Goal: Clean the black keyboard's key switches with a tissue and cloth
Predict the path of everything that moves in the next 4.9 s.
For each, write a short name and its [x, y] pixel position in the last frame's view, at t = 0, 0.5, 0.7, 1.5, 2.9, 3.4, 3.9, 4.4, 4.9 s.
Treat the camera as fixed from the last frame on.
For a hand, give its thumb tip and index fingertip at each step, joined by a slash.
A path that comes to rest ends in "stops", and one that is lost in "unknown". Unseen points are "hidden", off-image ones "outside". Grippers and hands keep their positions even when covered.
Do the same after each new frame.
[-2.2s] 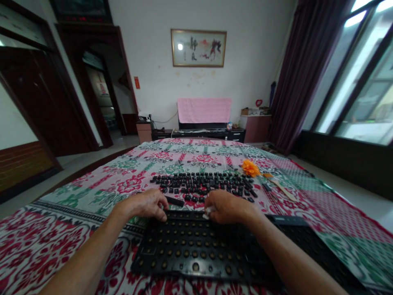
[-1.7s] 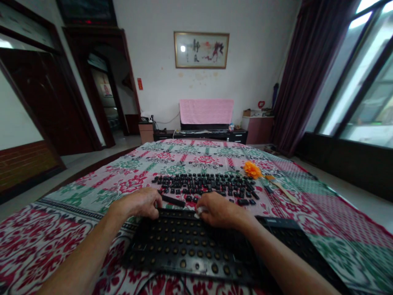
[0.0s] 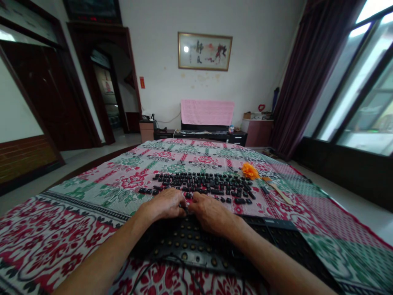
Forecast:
small white tissue: [189, 206] [198, 209] [197, 207] [206, 203] [210, 201] [210, 212] [196, 209] [190, 206] [198, 211]
left hand: [183, 214]/[183, 213] [183, 214]/[184, 213] [184, 214]/[184, 213] [184, 214]/[183, 214] [183, 213]/[180, 214] [183, 213]/[181, 214] [182, 213]/[185, 213] [172, 213]/[177, 211] [172, 213]/[176, 213]
right hand: [196, 212]/[192, 213] [207, 210]/[198, 215] [206, 207]/[198, 207] [209, 202]/[205, 201] [215, 199]/[208, 200] [215, 211]/[211, 214] [206, 206]/[197, 209] [198, 206]/[189, 205] [206, 210]/[202, 215]

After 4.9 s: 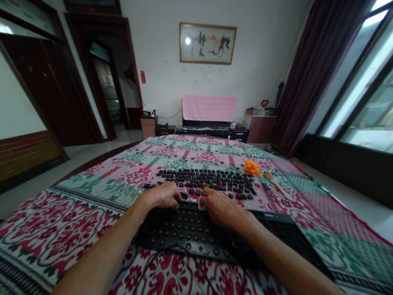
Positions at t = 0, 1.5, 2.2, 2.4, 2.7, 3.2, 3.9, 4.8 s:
small white tissue: [201, 206] [217, 206] [210, 206] [227, 208] [221, 207] [225, 204] [219, 201] [197, 205]
left hand: [176, 208]/[181, 207] [197, 211]/[198, 204] [192, 209]/[198, 204] [193, 209]/[198, 203] [193, 209]/[198, 204] [192, 210]/[197, 205] [186, 207]/[191, 203] [185, 207]/[192, 202]
right hand: [210, 205]/[205, 209] [223, 206]/[216, 206] [216, 208]/[209, 207] [231, 209]/[225, 211] [225, 207]/[218, 207] [230, 204]/[226, 207] [225, 204]/[215, 194] [205, 204]/[198, 205]

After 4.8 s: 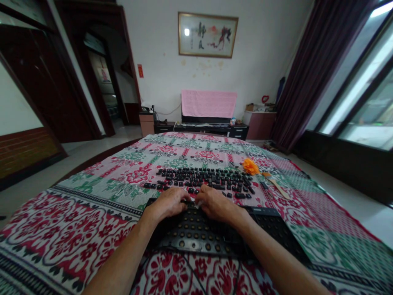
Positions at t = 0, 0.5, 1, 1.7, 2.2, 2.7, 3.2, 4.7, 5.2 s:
small white tissue: [197, 205] [212, 201] [219, 200] [216, 205] [216, 205] [216, 203] [220, 202] [222, 206] [228, 204]
right hand: [205, 204]/[198, 205] [218, 202]/[210, 200] [224, 203]/[216, 200] [224, 206]/[215, 204] [221, 206]/[212, 203] [223, 205]/[214, 202] [226, 203]/[219, 203] [230, 207]/[220, 208] [234, 206]/[226, 205]

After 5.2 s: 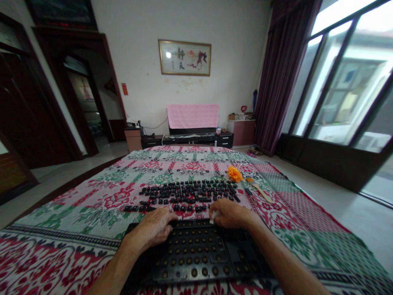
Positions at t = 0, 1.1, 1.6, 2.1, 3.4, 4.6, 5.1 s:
black keyboard without keycaps: [194, 248] [189, 242] stops
small white tissue: [213, 217] [198, 216] [191, 217] [198, 204] [188, 217] [206, 205] [211, 213]
left hand: [168, 228]/[177, 222] [180, 223]/[184, 216] stops
right hand: [219, 219]/[212, 219] [204, 216]/[198, 216] [198, 215]/[190, 215] [204, 206]/[196, 205] [191, 217]/[191, 217] [208, 209]/[208, 209] [218, 216]/[216, 216]

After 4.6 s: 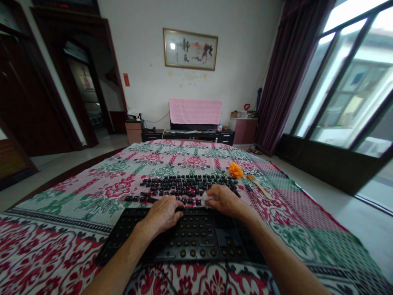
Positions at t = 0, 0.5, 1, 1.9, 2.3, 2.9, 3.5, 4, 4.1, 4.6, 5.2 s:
small white tissue: [206, 198] [211, 206] [193, 207] [220, 206] [212, 206] [211, 206] [211, 199] [218, 205] [210, 203] [209, 205] [210, 212]
right hand: [208, 202]/[208, 202] [218, 209]/[216, 209] [197, 210]/[195, 210] [229, 210]/[223, 210] [218, 208]/[211, 206] [218, 208]/[210, 205] [218, 202]/[211, 203] [224, 205]/[216, 205] [218, 204]/[210, 203] [216, 206]/[208, 206] [208, 218]/[205, 211]

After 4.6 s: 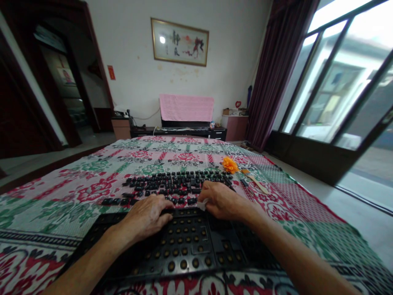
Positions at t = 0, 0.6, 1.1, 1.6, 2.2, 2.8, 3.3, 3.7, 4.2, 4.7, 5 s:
small white tissue: [202, 204] [203, 212] [203, 212] [218, 209] [221, 203] [223, 203] [223, 206] [221, 198] [212, 203] [206, 208] [200, 209]
right hand: [210, 204]/[201, 205] [201, 220]/[198, 212] [209, 211]/[201, 212] [224, 208]/[217, 210] [225, 204]/[217, 204] [227, 206]/[219, 206] [224, 206]/[219, 204] [226, 199]/[220, 197] [218, 202]/[211, 202] [213, 208]/[204, 210] [207, 208]/[198, 209]

